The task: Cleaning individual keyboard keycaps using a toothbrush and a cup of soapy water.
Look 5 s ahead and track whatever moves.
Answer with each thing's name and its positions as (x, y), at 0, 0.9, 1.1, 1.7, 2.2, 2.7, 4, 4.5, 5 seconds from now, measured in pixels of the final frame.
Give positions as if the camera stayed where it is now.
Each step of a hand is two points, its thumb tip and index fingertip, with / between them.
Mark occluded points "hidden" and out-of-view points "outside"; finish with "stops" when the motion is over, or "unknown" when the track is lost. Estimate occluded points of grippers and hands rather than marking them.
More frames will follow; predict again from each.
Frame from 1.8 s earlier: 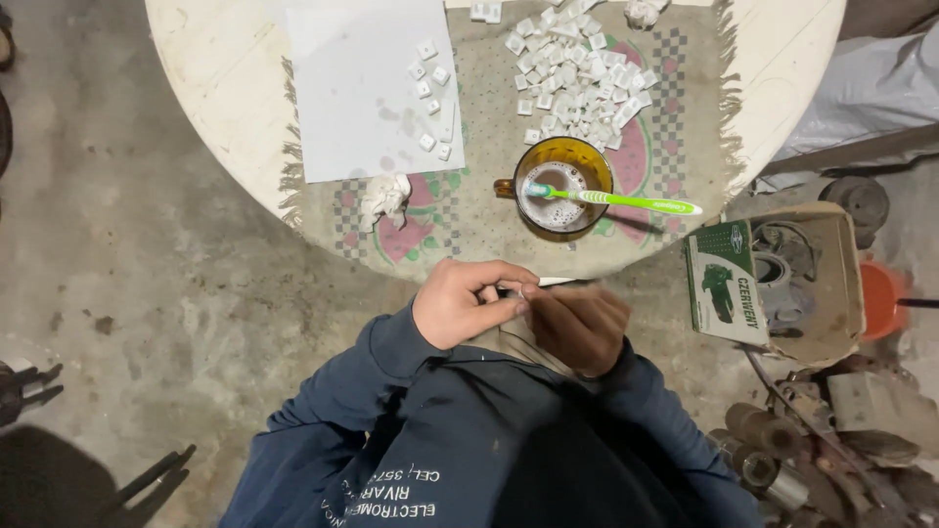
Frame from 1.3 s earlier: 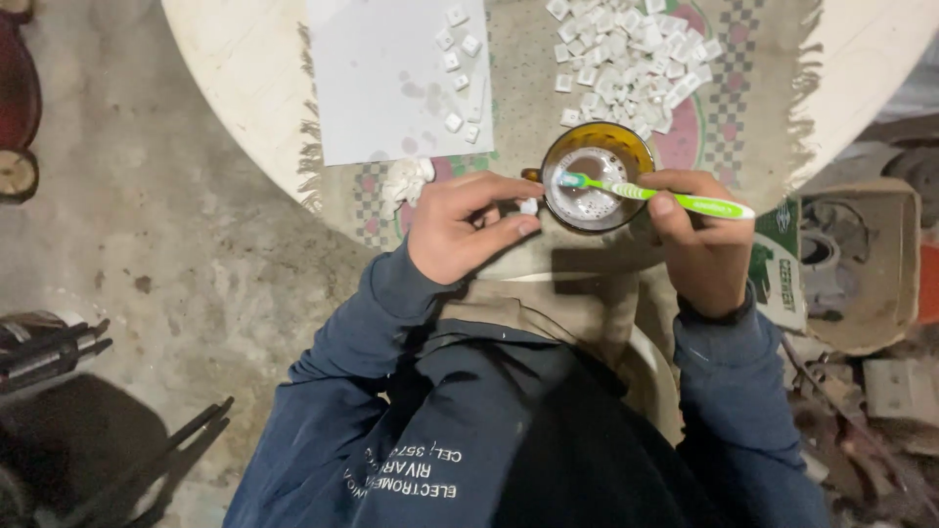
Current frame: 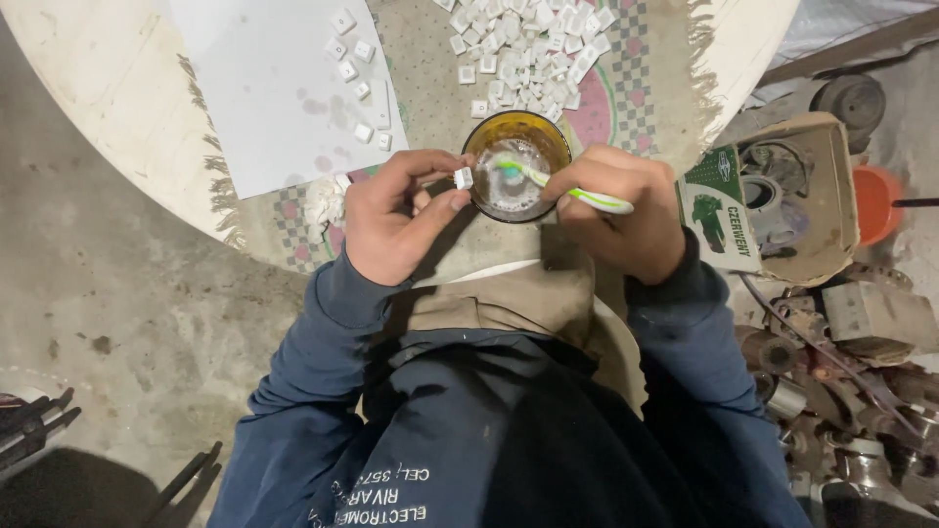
green and white toothbrush: (562, 188) (576, 179) (583, 187) (571, 199) (570, 203) (575, 201) (534, 169) (551, 164) (562, 185)
white keycap: (464, 177) (476, 175) (498, 165) (520, 159) (524, 152) (524, 166) (483, 132) (477, 122) (496, 137)
left hand: (460, 196)/(451, 164) (470, 192)/(464, 160) (494, 184)/(491, 148) (514, 164)/(519, 136) (516, 163)/(522, 121) (514, 175)/(518, 113) (473, 149)/(483, 110) (477, 142)/(467, 113) (489, 148)/(490, 119)
right hand: (569, 206)/(558, 197) (644, 216)/(613, 193) (634, 233)/(618, 204) (588, 230)/(582, 200) (589, 236)/(586, 208) (594, 229)/(591, 205) (560, 211)/(559, 174) (586, 185)/(574, 156) (594, 222)/(586, 187)

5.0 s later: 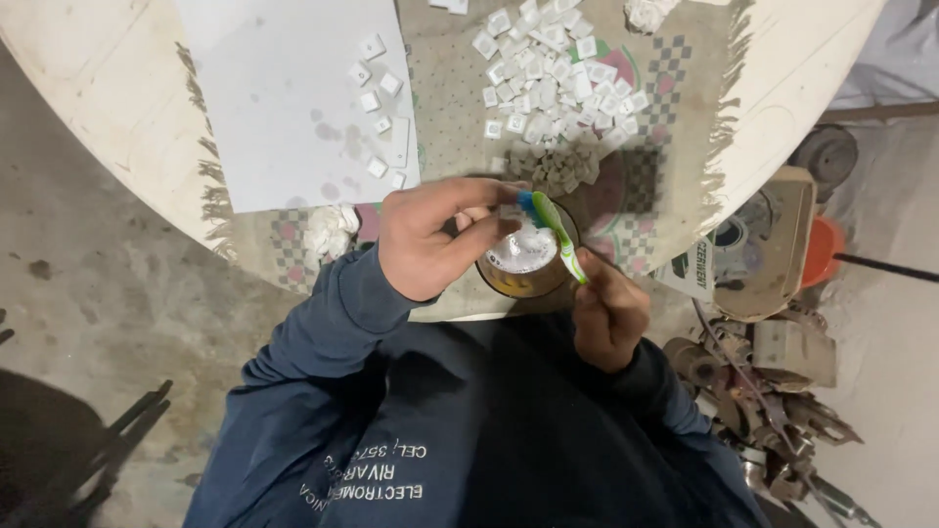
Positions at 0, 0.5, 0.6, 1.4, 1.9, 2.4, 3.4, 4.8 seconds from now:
green and white toothbrush: (566, 249) (558, 268) (555, 259) (568, 240) (565, 245) (556, 251) (559, 256) (626, 286)
white keycap: (511, 213) (527, 202) (531, 204) (553, 220) (549, 206) (525, 216) (526, 218) hidden
left hand: (500, 221)/(508, 193) (500, 223)/(501, 204) (510, 225)/(511, 202) (544, 235)/(534, 212) (546, 224)/(535, 192) (532, 239)/(528, 222) (523, 231)/(547, 205) (549, 234)/(560, 216)
right hand: (587, 287)/(589, 254) (566, 312)/(573, 299) (562, 304)/(561, 299) (572, 281)/(579, 244) (572, 281)/(582, 251) (567, 282)/(569, 260) (574, 284)/(580, 261) (621, 312)/(636, 286)

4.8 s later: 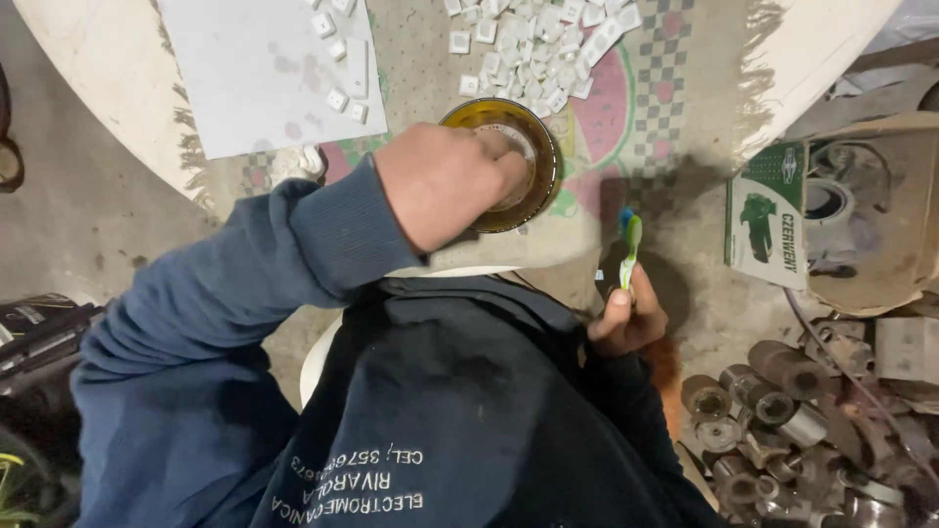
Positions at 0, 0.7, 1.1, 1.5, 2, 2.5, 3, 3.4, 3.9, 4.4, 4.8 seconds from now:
green and white toothbrush: (627, 268) (631, 258) (633, 255) (637, 260) (632, 265) (622, 259) (567, 221) (560, 196) (624, 227) (547, 256) (552, 248)
white keycap: hidden hidden hidden hidden hidden (491, 202) (480, 210) (466, 199) (475, 194) (497, 198) (506, 209)
left hand: (487, 189)/(497, 169) (488, 180)/(493, 167) (503, 179)/(497, 172) (470, 183)/(488, 163) (492, 194)/(496, 178) (475, 217)/(499, 184) (470, 231)/(480, 198) (466, 221)/(464, 183) (474, 210)/(476, 178) (489, 212)/(499, 153) (504, 221)/(517, 141)
right hand: (623, 298)/(638, 268) (631, 280)/(632, 248) (632, 279)/(628, 251) (634, 285)/(631, 258) (634, 292)/(634, 262) (644, 275)/(645, 252) (621, 270)/(590, 218) (614, 245)/(594, 188) (660, 272)/(656, 237) (577, 278)/(571, 252) (576, 276)/(572, 249)

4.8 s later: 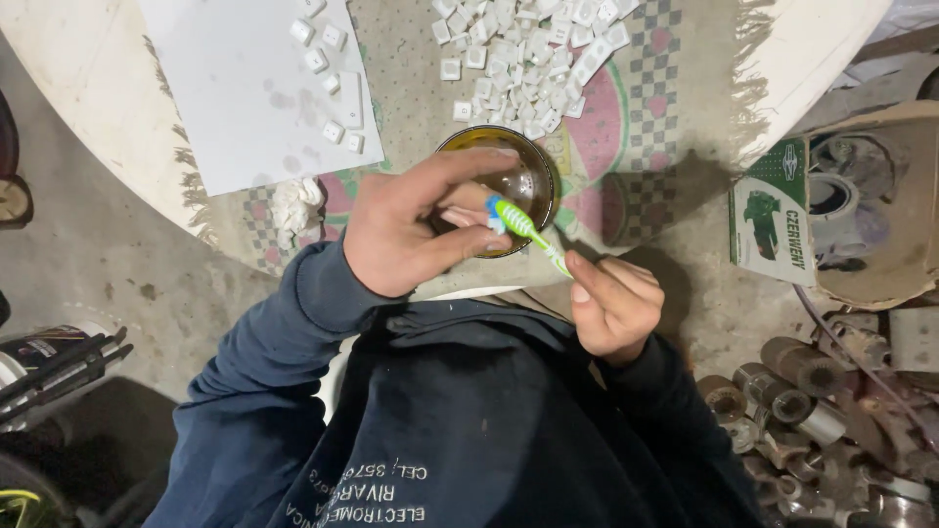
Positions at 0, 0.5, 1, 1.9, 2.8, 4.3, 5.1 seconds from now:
green and white toothbrush: (552, 254) (552, 266) (548, 254) (562, 264) (609, 266) (561, 269) (550, 277)
white keycap: (496, 224) (495, 231) (506, 233) (507, 225) (485, 219) (515, 255) (485, 273)
left hand: (495, 236)/(503, 153) (495, 238)/(505, 154) (506, 245)/(508, 165) (513, 238)/(509, 157) (488, 220)/(491, 205) (514, 285)/(525, 237) (494, 297)/(488, 246)
right hand: (578, 282)/(572, 255) (578, 289)/(573, 262) (569, 289)/(569, 261) (580, 299)/(579, 268) (621, 306)/(627, 273) (578, 307)/(584, 274) (560, 326)/(571, 275)

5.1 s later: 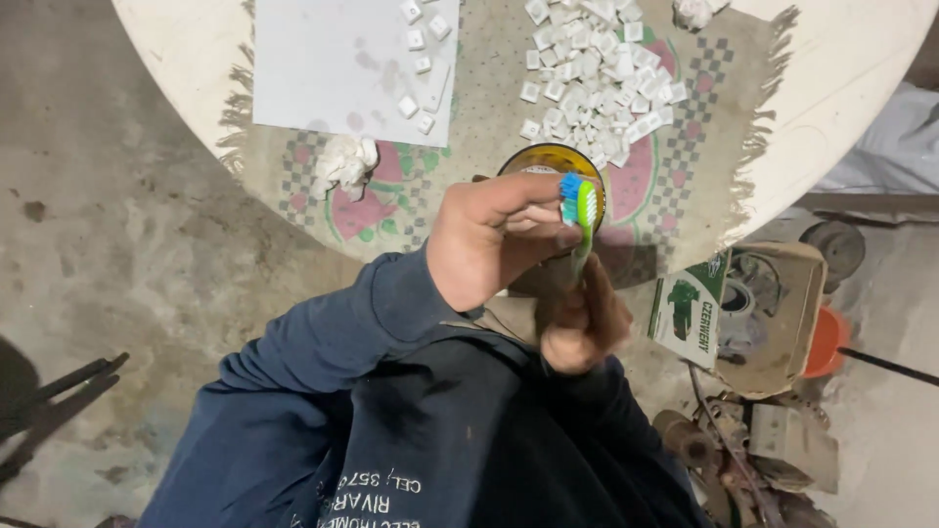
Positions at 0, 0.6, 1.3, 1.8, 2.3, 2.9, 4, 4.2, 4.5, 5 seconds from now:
green and white toothbrush: (580, 254) (578, 254) (596, 239) (591, 260) (605, 239) (596, 243) (606, 236) (605, 238) (595, 228) (553, 246)
white keycap: (566, 214) (570, 211) (575, 208) (564, 223) (575, 202) (581, 192) (583, 189) (577, 194) (566, 188) (501, 218)
left hand: (565, 239)/(581, 188) (560, 229)/(586, 194) (561, 222)/(585, 204) (559, 229)/(594, 212) (557, 209)/(582, 194) (567, 206)/(597, 191) (570, 196)/(587, 169) (571, 208)/(594, 185) (568, 204)/(575, 193) (501, 234)/(512, 217)
right hand: (581, 297)/(597, 256) (562, 299)/(589, 274) (593, 283)/(611, 254) (605, 297)/(614, 272) (619, 284)/(624, 255) (621, 280)/(634, 249) (616, 279)/(627, 242) (617, 279)/(627, 243) (609, 268)/(621, 240) (577, 281)/(587, 251)

